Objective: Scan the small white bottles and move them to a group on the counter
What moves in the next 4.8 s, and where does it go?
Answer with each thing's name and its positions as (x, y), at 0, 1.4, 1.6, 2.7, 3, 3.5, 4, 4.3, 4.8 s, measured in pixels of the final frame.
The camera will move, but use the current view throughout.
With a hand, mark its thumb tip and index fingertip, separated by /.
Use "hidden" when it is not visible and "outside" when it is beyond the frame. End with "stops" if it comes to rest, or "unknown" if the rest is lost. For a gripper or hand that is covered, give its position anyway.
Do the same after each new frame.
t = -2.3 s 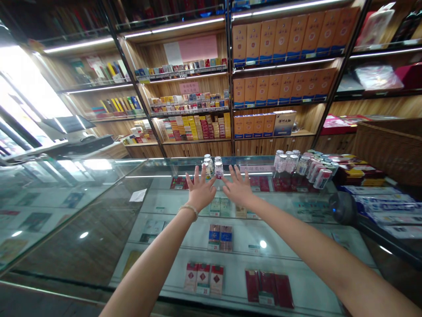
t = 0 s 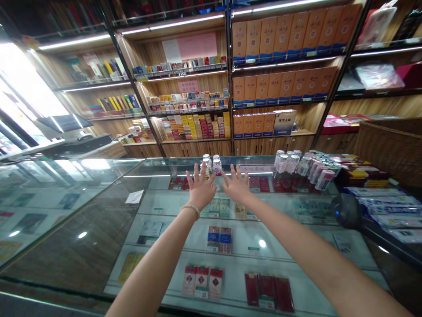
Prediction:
left hand: (214, 184)/(215, 173) (253, 197)/(248, 180) (270, 200)/(264, 181) (283, 215)/(279, 197) (286, 214)/(281, 196) (286, 185)/(282, 170) (289, 163)/(285, 150) (290, 158)/(285, 147) (286, 156)/(284, 151)
right hand: (223, 183)/(222, 172) (278, 195)/(270, 179) (301, 198)/(289, 181) (327, 212)/(313, 195) (327, 213)/(313, 196) (327, 213)/(313, 196) (329, 210)/(316, 192) stops

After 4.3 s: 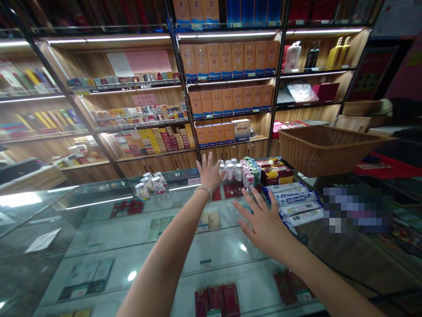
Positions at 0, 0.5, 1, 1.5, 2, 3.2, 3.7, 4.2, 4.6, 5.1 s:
small white bottle with pink label: (222, 171) (222, 171) (224, 179) (221, 195) (219, 213) (219, 211) (219, 210) (220, 205) stops
left hand: (224, 172)/(221, 162) (222, 170)/(222, 165) (223, 177)/(222, 173) (219, 193)/(219, 189) (219, 214)/(215, 208) (219, 230)/(213, 209) (216, 228)/(214, 220) (220, 229)/(212, 213) (218, 224)/(207, 213) (214, 222)/(207, 214)
right hand: (239, 220)/(233, 203) (238, 219)/(232, 202) (240, 218)/(234, 202) (242, 215)/(236, 200) (237, 221)/(233, 205) (221, 224)/(223, 205) (218, 222)/(221, 211) (219, 215)/(219, 207) (220, 213)/(221, 207) (217, 215)/(220, 206)

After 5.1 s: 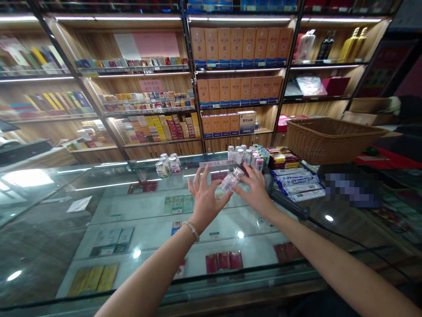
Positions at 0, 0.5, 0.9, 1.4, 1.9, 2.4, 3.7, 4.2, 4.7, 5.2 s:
small white bottle with pink label: (231, 180) (226, 183) (227, 184) (228, 185) (225, 181) (219, 177) stops
black handheld barcode scanner: (281, 197) (281, 197) (281, 197) (272, 191) (270, 182) (249, 199) (254, 190) (268, 190) (268, 190) (273, 196)
left hand: (229, 192)/(222, 185) (224, 193)/(219, 187) (225, 194)/(220, 188) (225, 194)/(221, 188) (221, 192)/(216, 186) (217, 188)/(211, 183) stops
right hand: (231, 186)/(233, 180) (254, 186)/(258, 169) (274, 197)/(277, 181) (276, 200)/(276, 193) (269, 192)/(265, 183) (250, 214)/(247, 207) (260, 203)/(257, 185) (270, 199)/(271, 190) (269, 200)/(275, 193) (244, 185)/(247, 172)

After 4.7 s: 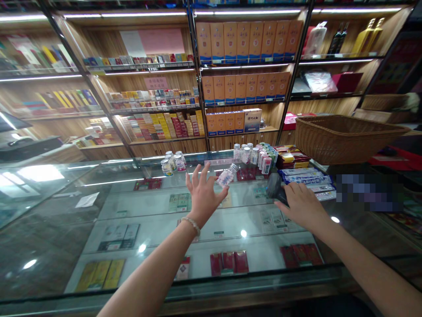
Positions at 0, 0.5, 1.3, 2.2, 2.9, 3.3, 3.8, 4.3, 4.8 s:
small white bottle with pink label: (227, 176) (226, 175) (226, 173) (228, 179) (226, 178) (225, 178) (229, 179) (221, 178) (191, 185)
black handheld barcode scanner: (278, 190) (287, 197) stops
left hand: (225, 187)/(219, 182) (224, 186)/(219, 181) (227, 187)/(220, 181) (225, 189)/(222, 181) (226, 188)/(221, 181) (225, 188)/(221, 181) (223, 187)/(223, 182) (216, 184)/(215, 182) (185, 191)/(185, 189)
right hand: (277, 200)/(284, 193) (252, 184)/(256, 171) (226, 178)/(231, 174) (232, 181)/(230, 177) (230, 183)/(230, 178) (228, 184)/(229, 179) (232, 180)/(232, 179) (224, 180)/(223, 180) (195, 187)/(194, 187)

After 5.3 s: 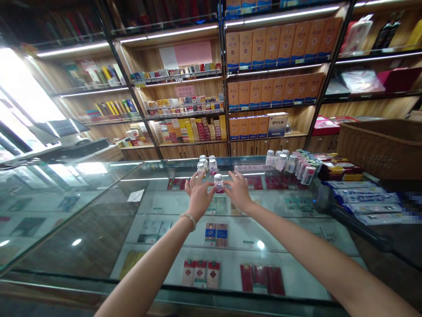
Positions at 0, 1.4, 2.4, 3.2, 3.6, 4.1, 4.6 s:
small white bottle with pink label: (218, 183) (211, 173) (212, 168) stops
left hand: (214, 188)/(214, 187) (205, 179)/(206, 177) (203, 182)/(206, 176) (203, 183)/(207, 175) (203, 182)/(207, 175) (210, 179)/(202, 164) (213, 180)/(207, 164)
right hand: (223, 187)/(222, 185) (215, 176)/(216, 177) (220, 177)/(217, 176) (219, 179)/(216, 177) (220, 179)/(216, 176) (217, 173)/(221, 160) (216, 176)/(217, 161)

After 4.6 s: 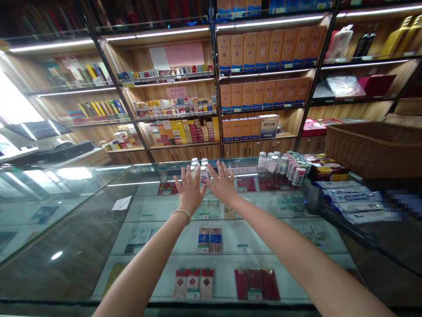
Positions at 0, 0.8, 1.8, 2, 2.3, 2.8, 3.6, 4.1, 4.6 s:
left hand: (205, 184)/(199, 168) (232, 189)/(227, 172) (262, 197)/(256, 183) (271, 185)/(267, 172) (275, 179)/(270, 165) (275, 166)/(269, 152) (276, 165)/(271, 151) (273, 165)/(272, 152) (269, 169)/(270, 157)
right hand: (208, 180)/(209, 165) (268, 187)/(263, 172) (307, 195)/(301, 178) (307, 195)/(302, 178) (308, 193)/(303, 177) (310, 191)/(305, 175) stops

